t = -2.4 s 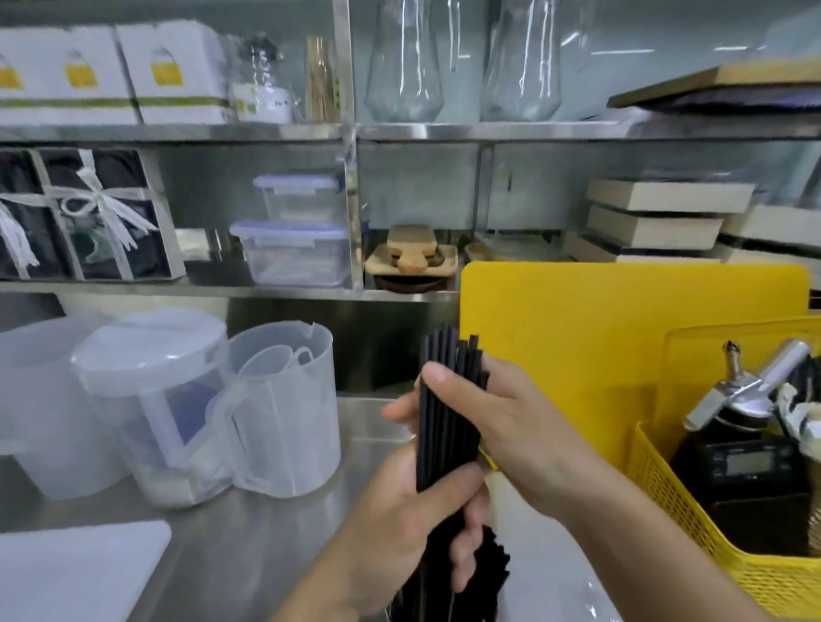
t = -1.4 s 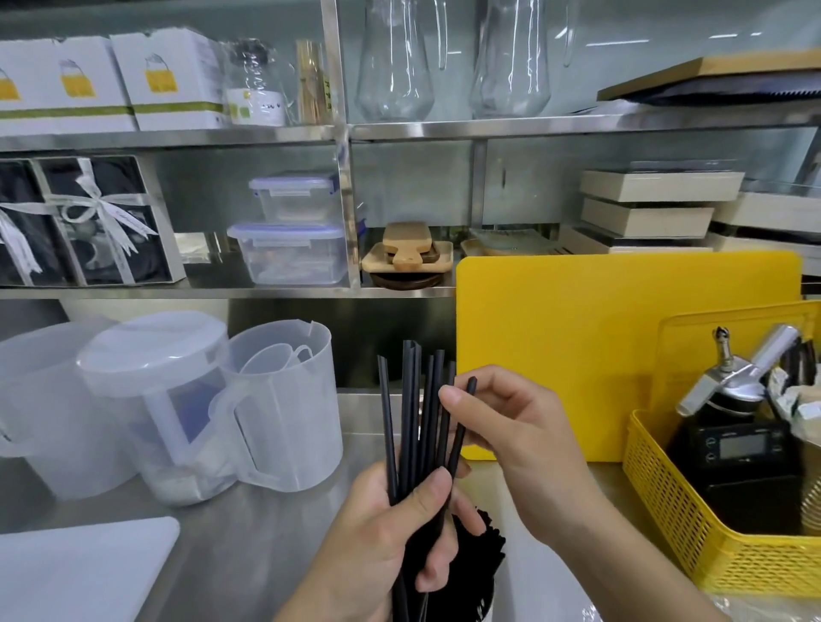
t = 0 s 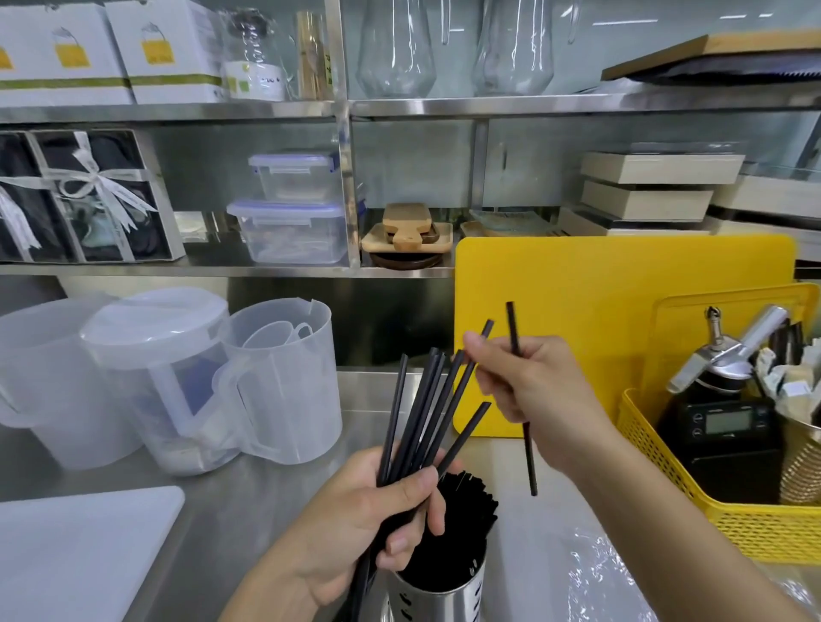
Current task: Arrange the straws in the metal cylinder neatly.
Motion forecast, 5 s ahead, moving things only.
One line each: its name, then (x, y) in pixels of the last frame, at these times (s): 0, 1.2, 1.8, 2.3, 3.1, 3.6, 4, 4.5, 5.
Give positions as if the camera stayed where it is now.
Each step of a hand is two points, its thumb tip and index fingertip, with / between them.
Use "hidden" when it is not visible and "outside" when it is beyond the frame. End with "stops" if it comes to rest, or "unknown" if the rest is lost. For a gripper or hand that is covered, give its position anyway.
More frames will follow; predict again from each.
bunch of black straws: (405, 468) (387, 479) (386, 454) (428, 477) (434, 476) (433, 485) (441, 499) (442, 498) (431, 501)
single black straw: (522, 398) (445, 465) hidden hidden hidden hidden hidden hidden hidden
single black straw: hidden hidden hidden hidden hidden (478, 404) (530, 405) (526, 419) (499, 432)
left hand: (443, 478)/(461, 475) (418, 432)/(435, 436) (410, 417)/(424, 416) (462, 455)/(480, 459) (464, 480)/(487, 470) (463, 484)/(476, 480) (474, 505)/(500, 511) (482, 514)/(510, 521) (465, 508)/(492, 508)
right hand: (462, 330)/(462, 378) (423, 510)/(373, 502) (440, 462)/(422, 450) (445, 396)/(449, 424) (456, 380)/(456, 392) (486, 338)/(501, 353) (531, 287)/(529, 306) (495, 381)/(488, 373) (452, 401)/(469, 418)

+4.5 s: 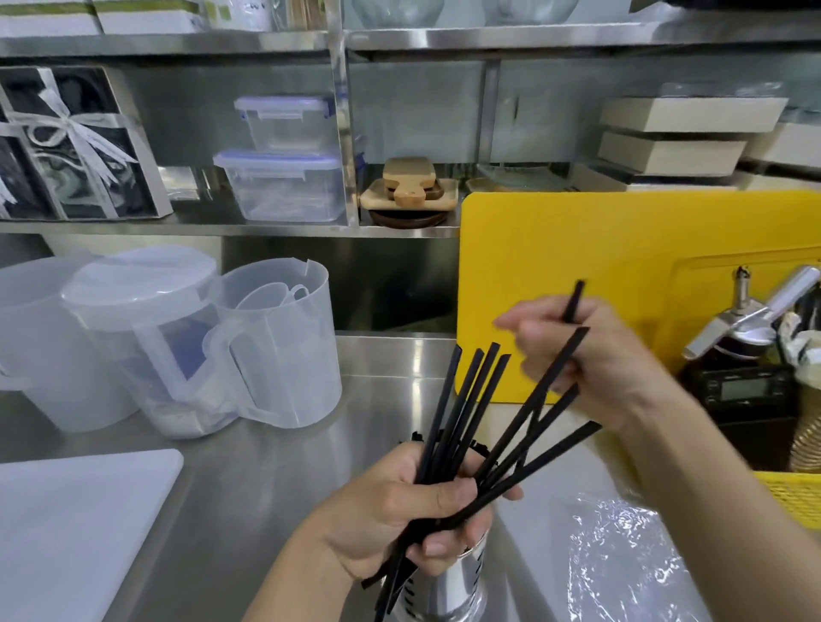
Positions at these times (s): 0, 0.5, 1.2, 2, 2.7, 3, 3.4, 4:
bunch of black straws: (449, 468) (437, 471) (414, 449) (357, 381) (399, 364) (445, 408) (431, 420) (442, 422)
single black straw: (545, 385) (513, 399) (479, 414) hidden hidden hidden hidden hidden
left hand: (493, 486)/(522, 492) (474, 479)/(502, 478) (427, 340)/(454, 398) (345, 323)/(355, 348) (453, 356)/(423, 393) (493, 415)/(464, 437) (483, 452)/(439, 474) (471, 446)/(461, 462)
right hand: (511, 342)/(501, 334) (461, 364)/(479, 383) (435, 448)/(442, 465) (479, 382)/(452, 395) (449, 369)/(444, 340) (402, 393)/(423, 364) (405, 375)/(463, 273) (426, 380)/(440, 330)

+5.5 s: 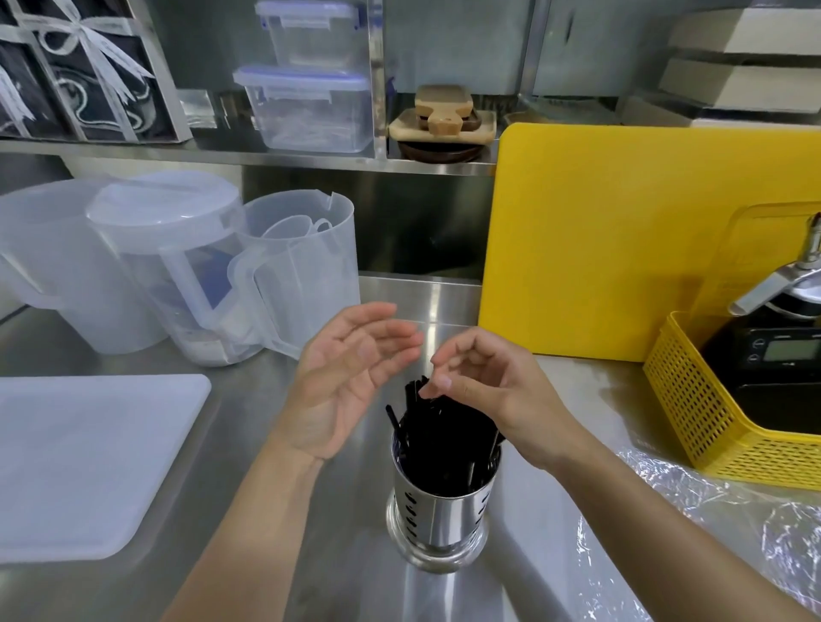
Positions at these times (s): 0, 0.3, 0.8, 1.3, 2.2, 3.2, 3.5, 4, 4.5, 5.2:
bunch of black straws: (445, 439) (445, 439) (450, 435) (457, 436) (456, 437) (477, 375) (475, 330) (477, 330) (483, 342) (482, 346)
left hand: (386, 341)/(400, 311) (383, 343)/(390, 336) (437, 409)/(445, 392) (445, 406)/(459, 394) (441, 359)/(446, 354) (515, 361)/(512, 374) (504, 278)/(512, 274) (506, 284)/(512, 297) (510, 291)/(533, 299) (508, 303)/(532, 306)
right hand: (434, 378)/(436, 364) (504, 322)/(507, 329) (508, 364)/(507, 364) (493, 374)/(492, 371) (459, 403)/(477, 407) (477, 314)/(494, 320) (492, 260)/(494, 257) (507, 260)/(514, 286) (490, 269)/(496, 277) (471, 274)/(481, 295)

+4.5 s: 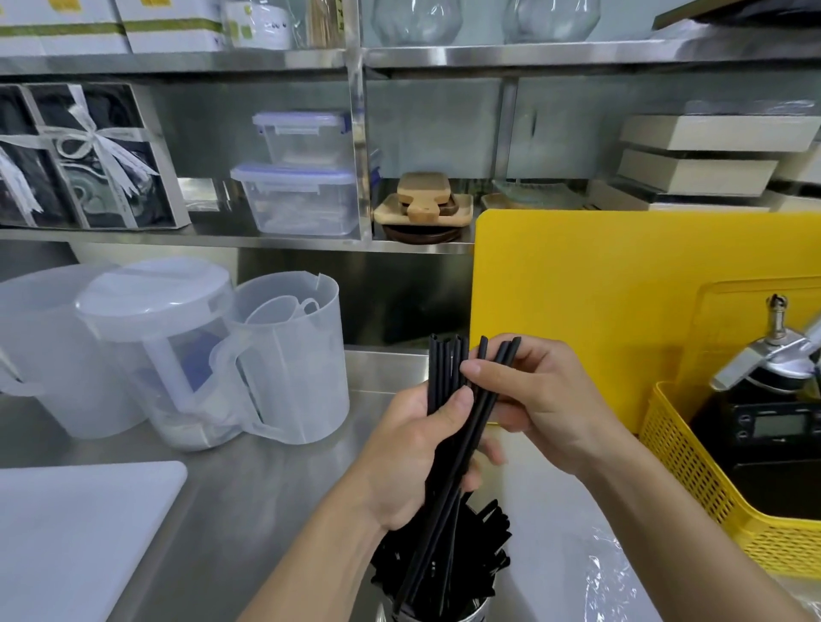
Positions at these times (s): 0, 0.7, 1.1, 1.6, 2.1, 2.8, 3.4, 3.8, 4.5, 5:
bunch of black straws: (449, 455) (449, 458) (453, 457) (415, 467) (402, 460) (416, 437) (413, 438) (370, 412) (454, 455) (428, 539)
single black straw: hidden hidden hidden (538, 275) (420, 449) hidden hidden hidden hidden hidden
left hand: (480, 391)/(504, 396) (480, 401)/(503, 404) (490, 409)/(509, 410) (459, 408)/(476, 410) (412, 366)/(428, 387) (433, 382)/(430, 379) (403, 362)/(434, 370) (345, 360)/(353, 364) (503, 491)/(486, 482) (430, 445)/(430, 435)
right hand: (459, 369)/(466, 375) (441, 373)/(452, 393) (443, 372)/(450, 375) (600, 200)/(611, 221) (434, 496)/(424, 484) (402, 337)/(420, 368) (457, 380)/(441, 382) (448, 458)/(437, 452) (415, 485)/(412, 407) (420, 458)/(418, 463)

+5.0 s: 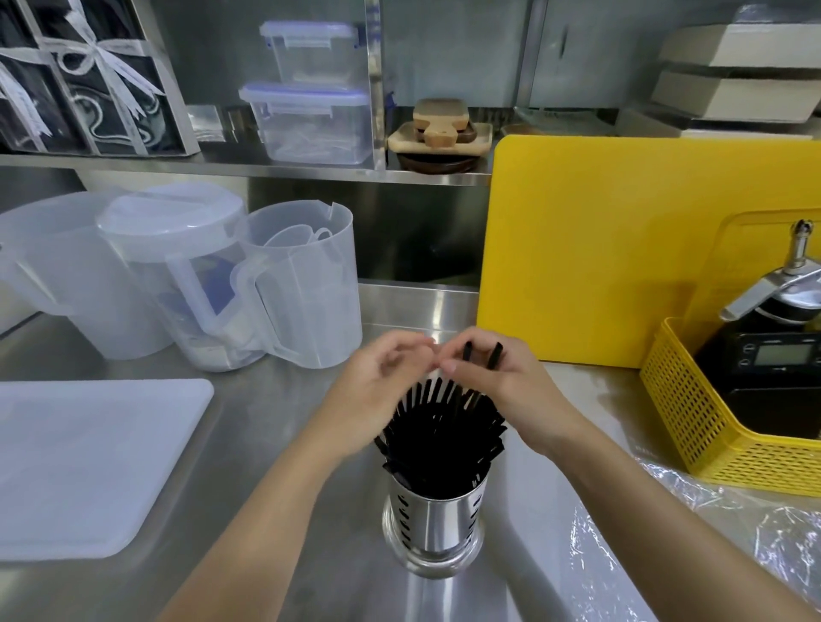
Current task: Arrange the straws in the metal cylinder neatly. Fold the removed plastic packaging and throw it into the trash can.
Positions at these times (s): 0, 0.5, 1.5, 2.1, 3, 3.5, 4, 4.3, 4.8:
bunch of black straws: (440, 433) (440, 433) (441, 448) (425, 443) (421, 435) stops
perforated metal cylinder: (435, 512) (435, 512) (435, 512) (435, 512) (441, 501) (440, 491) stops
clear plastic packaging: (699, 545) (699, 545) (699, 545) (699, 545) (699, 545) (699, 545) (699, 545) outside outside
left hand: (444, 346)/(444, 341) (400, 538)/(398, 397) (461, 450)/(450, 369) (390, 357)/(419, 371) (388, 385)/(414, 395) (362, 398)/(342, 361) (668, 571)/(623, 516) (614, 580)/(571, 571) (628, 587)/(624, 597)
right hand: (434, 363)/(432, 365) (492, 515)/(463, 371) (427, 428)/(434, 358) (394, 477)/(412, 366) (459, 514)/(455, 401) (509, 491)/(523, 381) (781, 596)/(805, 553) outside outside

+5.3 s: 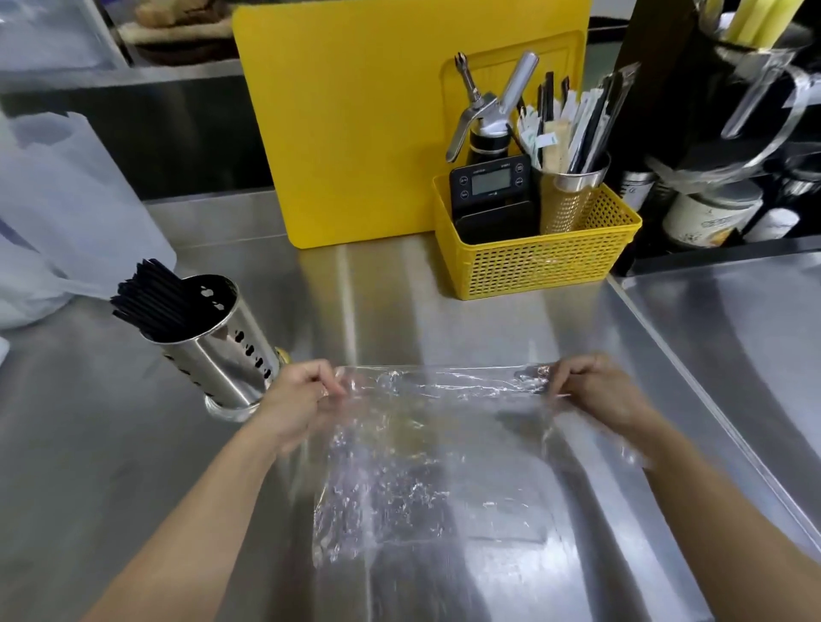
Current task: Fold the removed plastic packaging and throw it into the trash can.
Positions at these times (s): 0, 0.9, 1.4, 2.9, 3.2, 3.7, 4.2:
clear plastic packaging: (449, 442) (408, 372) (427, 375) (429, 399) (494, 476) outside outside
left hand: (334, 393)/(339, 400) (310, 324)/(392, 368) (396, 373)/(394, 371) (417, 404)/(418, 396) (457, 419)/(481, 397) (599, 491)/(668, 486) outside
right hand: (551, 392)/(547, 402) (475, 369)/(481, 368) (492, 389)/(480, 369) (478, 395)/(494, 398) (530, 460)/(521, 434) (768, 511)/(717, 521) outside

